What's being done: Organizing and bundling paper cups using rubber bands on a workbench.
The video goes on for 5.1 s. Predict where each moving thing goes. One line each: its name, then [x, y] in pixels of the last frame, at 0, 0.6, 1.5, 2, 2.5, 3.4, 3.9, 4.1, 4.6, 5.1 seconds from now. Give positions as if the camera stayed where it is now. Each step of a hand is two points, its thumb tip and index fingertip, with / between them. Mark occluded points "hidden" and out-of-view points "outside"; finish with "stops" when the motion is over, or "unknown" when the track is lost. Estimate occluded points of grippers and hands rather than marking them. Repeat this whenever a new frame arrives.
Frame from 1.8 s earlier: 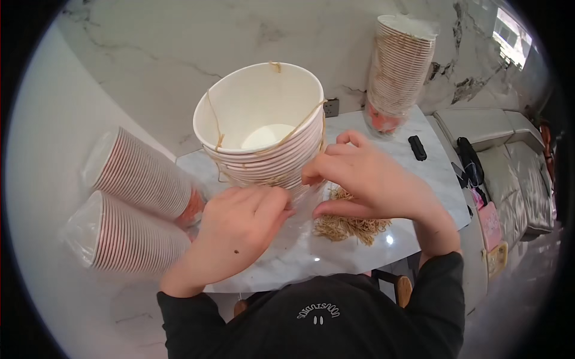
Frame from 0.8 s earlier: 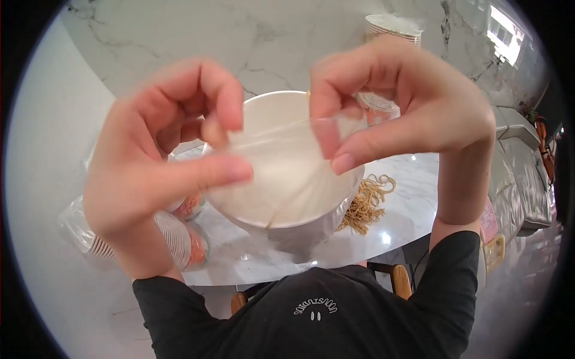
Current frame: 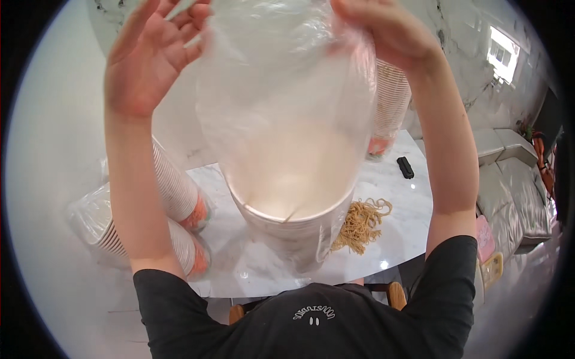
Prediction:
rubber-banded stack of paper cups: [289, 193] [289, 193] [283, 192] [266, 195] [281, 202] stops
clear plastic bag: [287, 117] [294, 97] [329, 176] [326, 173] [344, 166] [322, 178] [293, 144] [289, 146] [291, 172] [298, 160]
left hand: [149, 1]/outside [156, 11]/outside [269, 169]/[287, 123] [245, 159]/[273, 108] [273, 182]/[314, 128] [314, 229]/[308, 127] [300, 136]/[304, 112] [281, 137]/[290, 115] [316, 181]/[307, 153] [299, 187]/[307, 159]
right hand: [321, 4]/[307, 13] [466, 21]/outside [327, 128]/[322, 126] [458, 55]/[447, 42] [394, 108]/[396, 92] [344, 144]/[332, 139] [327, 56]/[315, 38] [333, 55]/[322, 48] [300, 148]/[288, 136] [337, 196]/[285, 134]

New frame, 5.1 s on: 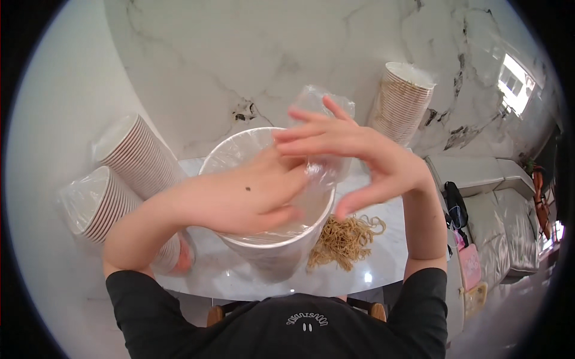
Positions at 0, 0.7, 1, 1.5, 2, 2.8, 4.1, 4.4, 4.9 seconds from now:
clear plastic bag: [301, 180] [327, 173] [303, 163] [304, 174] [301, 162] [270, 152] [245, 161] [251, 158] [262, 166]
left hand: [298, 210]/[311, 179] [291, 183]/[304, 157] [284, 186]/[297, 155] [280, 167]/[285, 161] [297, 142]/[280, 139] [284, 87]/[294, 76] [229, 135]/[237, 134] [231, 87]/[238, 104] [230, 130]/[250, 112]
right hand: [337, 223]/[291, 149] [396, 147]/[342, 150] [378, 187]/[320, 92] [359, 190]/[353, 187] [367, 86]/[313, 71] [300, 95]/[287, 87] [256, 155]/[275, 155] [278, 149]/[309, 147] [307, 131]/[307, 122]

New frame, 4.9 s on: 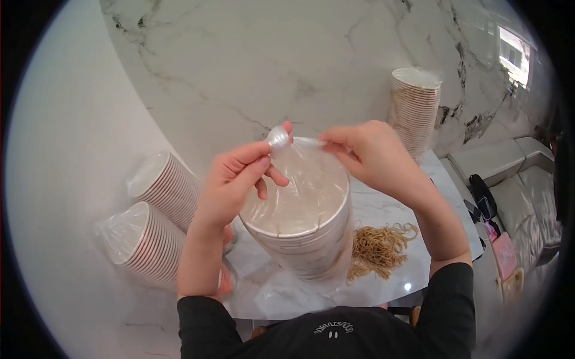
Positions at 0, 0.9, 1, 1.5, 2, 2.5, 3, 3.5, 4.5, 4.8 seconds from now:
rubber-banded stack of paper cups: [299, 214] [299, 214] [299, 214] [299, 214] [299, 214] [299, 214] [299, 214] [299, 214] [301, 158] [344, 111]
clear plastic bag: [296, 188] [325, 191] [330, 193] [334, 198] [338, 201] [335, 197] [338, 196] [344, 196] [314, 147] [346, 103]
left hand: [264, 160]/[279, 142] [318, 180]/[318, 154] [320, 183]/[324, 149] [322, 209]/[334, 175] [312, 192]/[333, 162] [281, 157]/[310, 131] [259, 192]/[242, 125] [295, 206]/[294, 184] [312, 249]/[296, 230] [347, 183]/[328, 158]
right hand: [332, 152]/[331, 144] [319, 113]/[301, 122] [318, 109]/[302, 119] [346, 166]/[331, 155] [339, 166]/[335, 155] [347, 170]/[346, 152] [334, 173]/[326, 168] [334, 205]/[321, 154] [328, 249]/[344, 199] [352, 182]/[372, 144]

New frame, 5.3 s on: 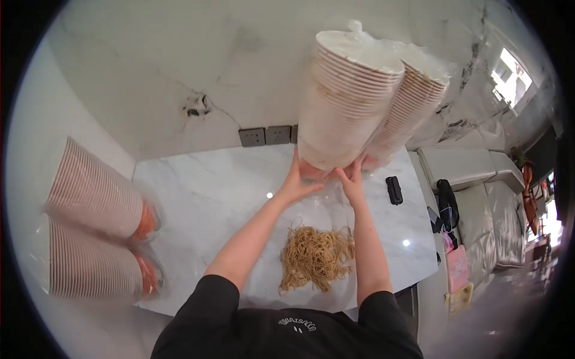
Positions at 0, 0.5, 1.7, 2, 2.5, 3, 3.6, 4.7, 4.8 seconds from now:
rubber-banded stack of paper cups: [343, 106] [355, 103] [279, 117] stops
clear plastic bag: [346, 97] [357, 93] [285, 102] stops
stack of orange paper cups: [101, 193] [101, 193] [101, 193] [101, 193] [104, 179] [175, 195] [232, 169] [113, 239] [153, 239]
clear plastic sleeve: [88, 187] [88, 187] [88, 187] [88, 187] [90, 170] [142, 170] [239, 247] [260, 251] [261, 236]
left hand: [321, 187]/[294, 146] [329, 199]/[317, 167] [98, 313]/[80, 333] [74, 327]/[60, 323] [148, 289]/[127, 280] [197, 259]/[137, 202] [231, 269]/[212, 237] [145, 300]/[106, 285] [150, 319]/[114, 310]
right hand: [335, 169]/[350, 150] [344, 160]/[354, 152] [242, 196]/[261, 177] [99, 241]/[84, 222] [98, 194]/[96, 172] [173, 239]/[162, 197] [244, 266]/[248, 232] [253, 254]/[270, 235] [255, 247]/[255, 239]

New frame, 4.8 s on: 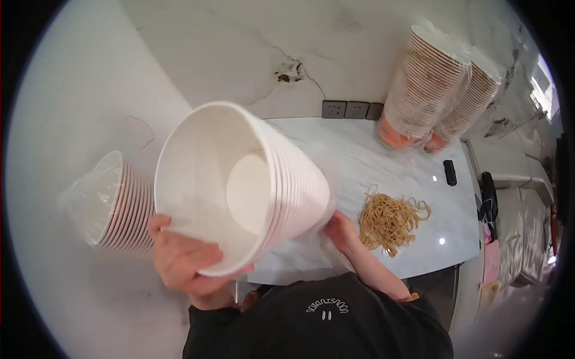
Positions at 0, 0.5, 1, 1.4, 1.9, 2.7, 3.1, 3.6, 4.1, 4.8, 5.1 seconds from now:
stack of orange paper cups: [247, 187] [266, 211] [353, 173] [315, 139] [315, 126] [318, 116] [304, 119] [320, 108] [336, 86] [358, 107] [358, 107]
clear plastic sleeve: [331, 202] [365, 161] [459, 112] [318, 66] [315, 25] [355, 111] hidden hidden hidden hidden hidden
left hand: [260, 263]/[213, 254] [244, 289]/[219, 270] [240, 199]/[256, 189] [284, 183]/[292, 181] [276, 186]/[272, 180] [329, 198]/[277, 156] [327, 188]/[272, 162] [340, 164]/[291, 141] [342, 151]/[308, 124] [251, 113]/[248, 91] [284, 49]/[275, 45]
right hand: [330, 209]/[327, 203] [384, 165]/[384, 159] [459, 141]/[476, 129] [339, 113]/[341, 87] [345, 37]/[350, 23] [325, 125]/[333, 115] [355, 36]/[334, 21] [295, 61]/[317, 9] outside [446, 49]/[467, 28] [376, 26]/[382, 14]

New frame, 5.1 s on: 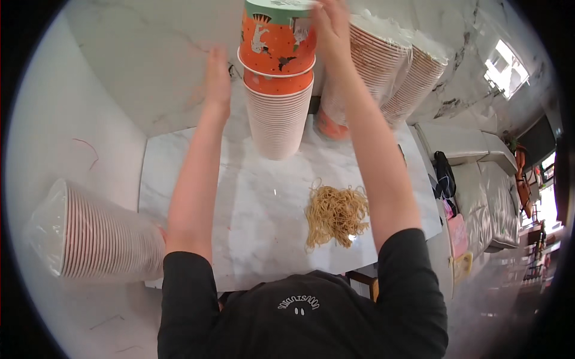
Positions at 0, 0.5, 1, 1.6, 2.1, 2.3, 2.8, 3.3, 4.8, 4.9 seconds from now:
stack of orange paper cups: [279, 94] [275, 86] [296, 97] [296, 97] [296, 97] [296, 97] [292, 105] stops
short stack of orange paper cups: hidden hidden [260, 16] [213, 155] [235, 136] [240, 130] [235, 127] stops
short stack of orange paper cups: hidden hidden hidden hidden hidden hidden hidden [289, 94] [281, 166] [279, 165]
left hand: [211, 52]/[206, 49] [240, 69]/[250, 69] outside [186, 185]/[190, 171] [224, 167]/[207, 149] [251, 167]/[213, 136] [290, 165]/[269, 142] [303, 133]/[262, 110] [286, 209]/[243, 181] [282, 204]/[244, 178]
right hand: [302, 18]/[311, 7] [320, 77]/[306, 74] outside [240, 155]/[240, 145] [269, 145]/[269, 138] [268, 141]/[269, 131] [292, 118]/[319, 99] [290, 118]/[316, 99] [276, 204]/[304, 173] [278, 200]/[310, 168]

